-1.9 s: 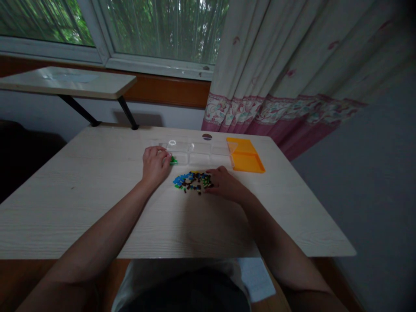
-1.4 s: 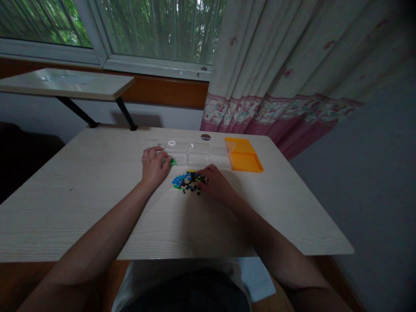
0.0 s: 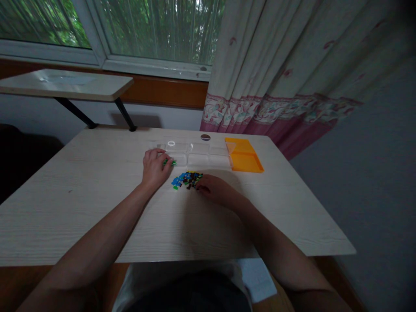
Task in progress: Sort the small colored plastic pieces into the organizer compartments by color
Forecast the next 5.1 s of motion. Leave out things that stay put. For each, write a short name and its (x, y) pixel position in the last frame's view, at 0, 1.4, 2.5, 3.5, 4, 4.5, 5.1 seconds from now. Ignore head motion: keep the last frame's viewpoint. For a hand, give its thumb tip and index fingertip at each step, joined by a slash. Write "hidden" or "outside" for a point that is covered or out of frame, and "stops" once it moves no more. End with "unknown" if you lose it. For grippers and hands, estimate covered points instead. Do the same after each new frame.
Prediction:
left hand: (171, 160)/(170, 161) (170, 160)/(169, 159) (194, 183)/(198, 175) (167, 157)/(169, 161) (168, 156)/(170, 157) (167, 157)/(168, 155) (175, 162)/(179, 159)
right hand: (200, 190)/(196, 191) (206, 185)/(206, 186) (195, 179)/(194, 182) (203, 182)/(202, 180) (205, 181)/(204, 182) (205, 180)/(204, 182) (200, 176)/(199, 176)

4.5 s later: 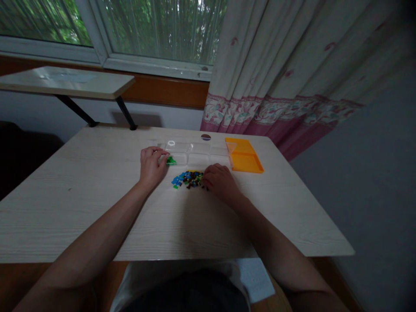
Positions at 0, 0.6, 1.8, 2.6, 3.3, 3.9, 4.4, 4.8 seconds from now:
small green plastic piece: hidden hidden hidden hidden hidden (199, 174) (195, 177) (186, 168)
left hand: (167, 156)/(168, 155) (175, 162)/(179, 158) (188, 175)/(190, 171) (180, 164)/(181, 162) (167, 157)/(169, 155) (195, 182)/(197, 173) (194, 181)/(194, 178) (184, 167)/(184, 167)
right hand: (205, 179)/(203, 181) (199, 176)/(199, 176) (202, 174)/(201, 173) (204, 181)/(202, 179) (204, 177)/(202, 178) (201, 174)/(200, 175) (197, 177)/(197, 178) (202, 177)/(201, 178)

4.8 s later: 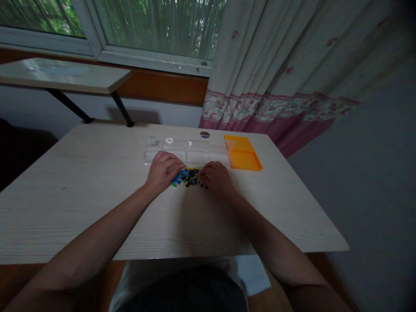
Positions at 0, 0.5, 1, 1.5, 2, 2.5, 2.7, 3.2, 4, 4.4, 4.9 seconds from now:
small green plastic piece: hidden hidden hidden hidden (198, 171) (197, 170) (196, 170) (194, 171) (187, 165) (177, 156) hidden
left hand: (183, 165)/(182, 165) (179, 162)/(179, 161) (176, 159)/(176, 159) (176, 159)/(176, 160) (172, 157)/(171, 157) (173, 159)/(176, 154) (189, 176)/(193, 168) (191, 177)/(194, 172) (184, 168)/(188, 165) (175, 158)/(178, 155) (174, 156)/(176, 154)
right hand: (201, 175)/(200, 175) (200, 178)/(198, 176) (200, 177)/(197, 176) (199, 177)/(197, 176) (200, 172)/(199, 173) (200, 171)/(199, 173) (199, 171)/(199, 173) (195, 172)/(195, 176) (195, 177)/(191, 176) (186, 184)/(184, 180) (185, 184)/(182, 181)

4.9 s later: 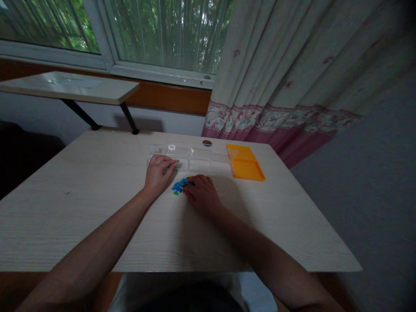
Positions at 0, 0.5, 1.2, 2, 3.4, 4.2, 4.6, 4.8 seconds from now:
left hand: (176, 164)/(178, 162) (169, 161)/(171, 159) (191, 184)/(196, 177) (174, 163)/(175, 163) (171, 163)/(172, 159) (189, 183)/(195, 178) stops
right hand: (187, 192)/(183, 188) (188, 190)/(186, 188) (195, 179)/(193, 181) (189, 194)/(188, 190) (191, 188)/(189, 187) (196, 180)/(194, 181) stops

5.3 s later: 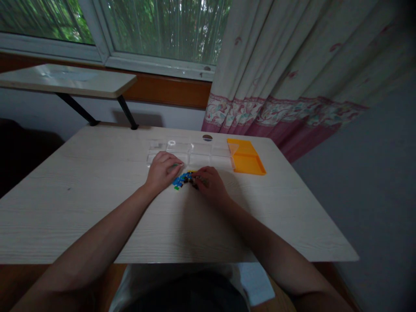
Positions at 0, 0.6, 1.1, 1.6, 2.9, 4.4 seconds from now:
small green plastic piece: (177, 188) (180, 187) (183, 187) (184, 189) (178, 162) hidden
left hand: (182, 165)/(182, 164) (175, 158)/(175, 160) (175, 158)/(174, 160) (171, 157)/(172, 156) (176, 160)/(175, 163) (171, 158)/(171, 157)
right hand: (195, 179)/(191, 176) (186, 191)/(180, 188) (187, 189)/(184, 187) (187, 190)/(185, 189) (199, 175)/(197, 175) (206, 176)/(204, 176)

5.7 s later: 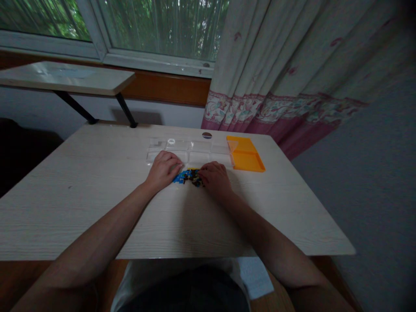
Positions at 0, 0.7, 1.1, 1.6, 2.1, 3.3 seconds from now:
left hand: (182, 166)/(182, 165) (182, 166)/(182, 166) (182, 166)/(182, 165) (182, 165)/(182, 165) (182, 166)/(182, 166) (191, 176)/(196, 171)

